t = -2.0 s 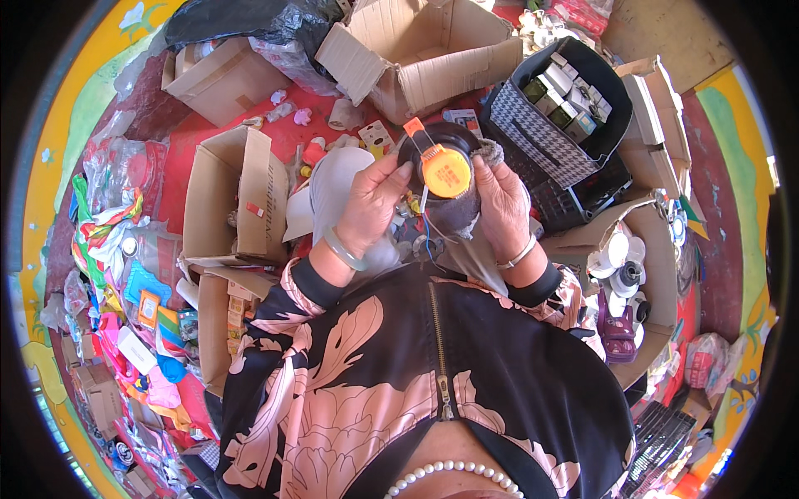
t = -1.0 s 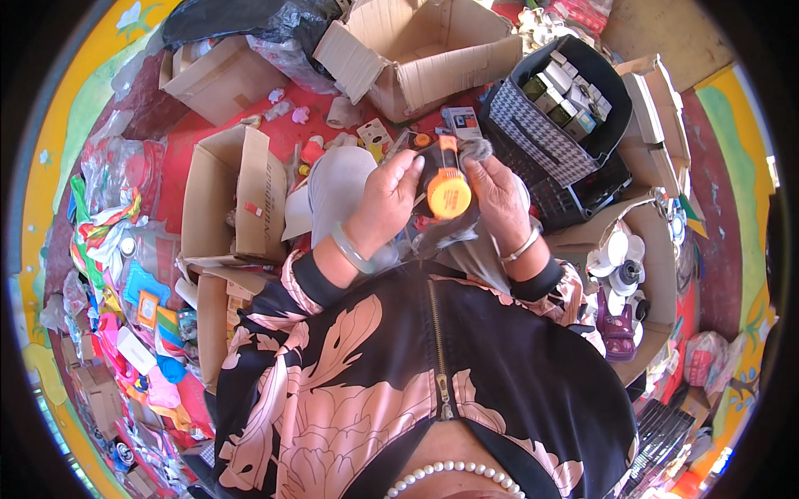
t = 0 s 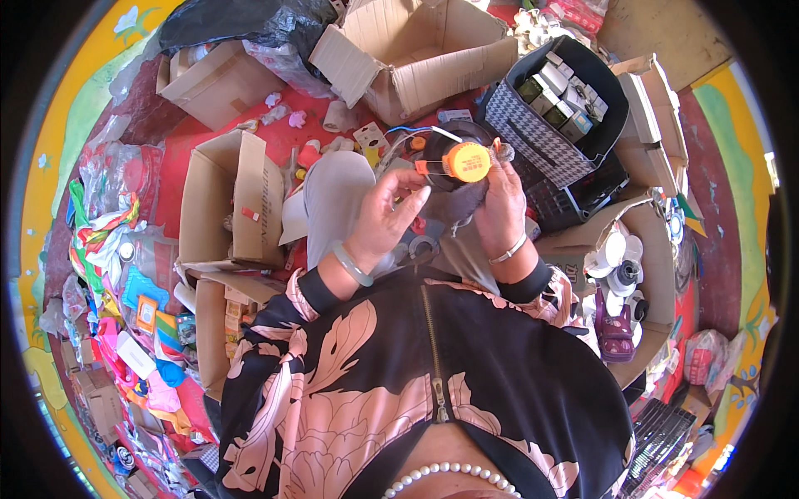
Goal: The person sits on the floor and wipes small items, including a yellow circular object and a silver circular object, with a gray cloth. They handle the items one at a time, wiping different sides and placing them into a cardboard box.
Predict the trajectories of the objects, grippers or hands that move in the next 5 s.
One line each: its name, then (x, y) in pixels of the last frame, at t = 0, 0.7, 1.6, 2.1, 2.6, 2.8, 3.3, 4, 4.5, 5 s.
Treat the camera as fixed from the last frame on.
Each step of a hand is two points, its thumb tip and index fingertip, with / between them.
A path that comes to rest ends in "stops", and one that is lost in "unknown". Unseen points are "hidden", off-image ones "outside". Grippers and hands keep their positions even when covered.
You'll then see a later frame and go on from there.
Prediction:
black downlight with yellow-orange cap: (454, 166) (397, 157) (439, 206) (438, 197) (423, 188) (395, 149) (434, 168) stops
gray cloth: (481, 193) (494, 173) (458, 183) (469, 190) (460, 212) (480, 196) (461, 179) (468, 177) (451, 163) (457, 176)
left hand: (420, 192)/(423, 184) (363, 154)/(370, 137) (415, 176)/(424, 169) (408, 170)/(419, 160) (393, 159)/(406, 155) (362, 142)/(376, 136) (414, 162)/(419, 149) (411, 162)/(415, 150) (417, 166)/(420, 147) (417, 161)/(420, 138)
right hand: (492, 155)/(478, 146) (519, 153)/(509, 137) (451, 177)/(446, 175) (466, 173)/(454, 175) (463, 186)/(444, 181) (512, 165)/(490, 157) (472, 155)/(459, 145) (469, 177)/(455, 151) (466, 156)/(463, 136) (487, 147)/(462, 135)

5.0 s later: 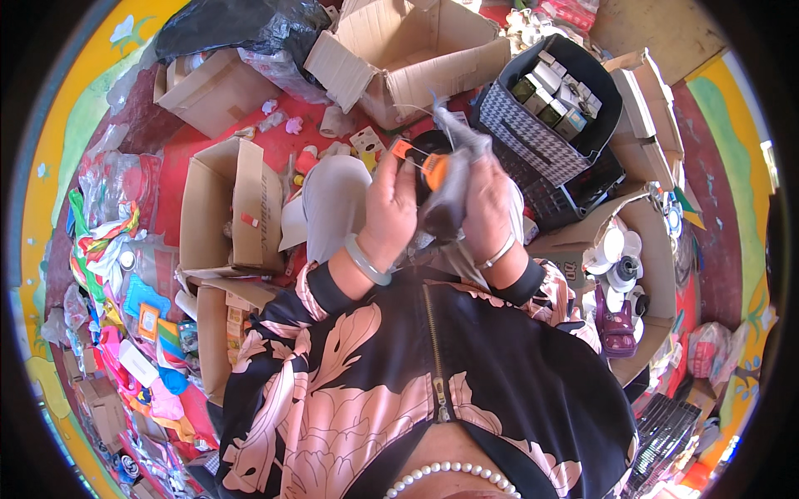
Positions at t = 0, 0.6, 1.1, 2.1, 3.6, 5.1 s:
black downlight with yellow-orange cap: (431, 167) (420, 175) (428, 160) (399, 187) (427, 148) (396, 167)
gray cloth: (452, 177) (453, 192) (458, 169) (437, 139) (615, 170) (394, 133)
left hand: (411, 164)/(414, 141) (389, 153)/(403, 144) (436, 179)/(416, 137) (406, 174)/(427, 149) (420, 143)/(446, 112) (381, 135)/(409, 120)
right hand: (481, 147)/(456, 136) (462, 151)/(443, 148) (466, 149)/(450, 149) (477, 126)/(467, 92) (652, 212)/(654, 141) (424, 173)/(413, 140)

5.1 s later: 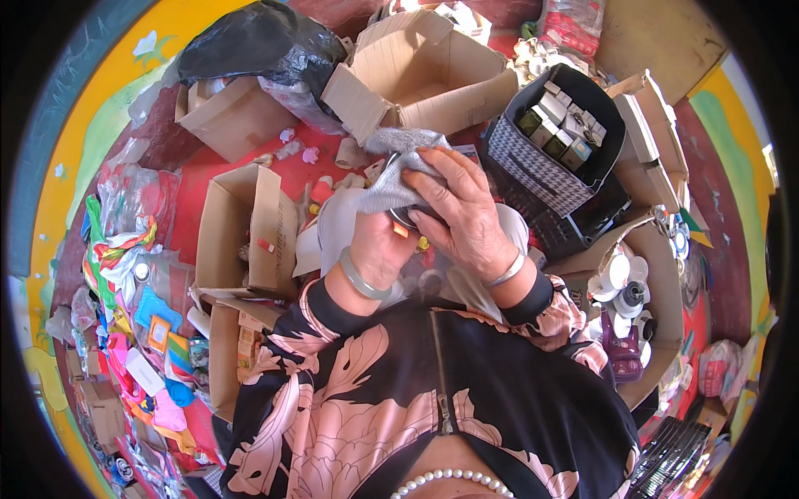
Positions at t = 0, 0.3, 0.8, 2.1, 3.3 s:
black downlight with yellow-orange cap: (402, 202) (409, 197) (415, 191) (488, 184) (418, 228)
gray cloth: (399, 171) (408, 189) (506, 197) (502, 214) (425, 213)
left hand: (388, 173)/(414, 158) (388, 184)/(406, 169) (429, 200)/(422, 168) (389, 186)/(403, 210) (397, 178)/(445, 176)
right hand: (428, 208)/(416, 178) (427, 223)/(417, 194) (571, 205)/(541, 175) (517, 175)/(503, 163) (440, 231)/(434, 194)

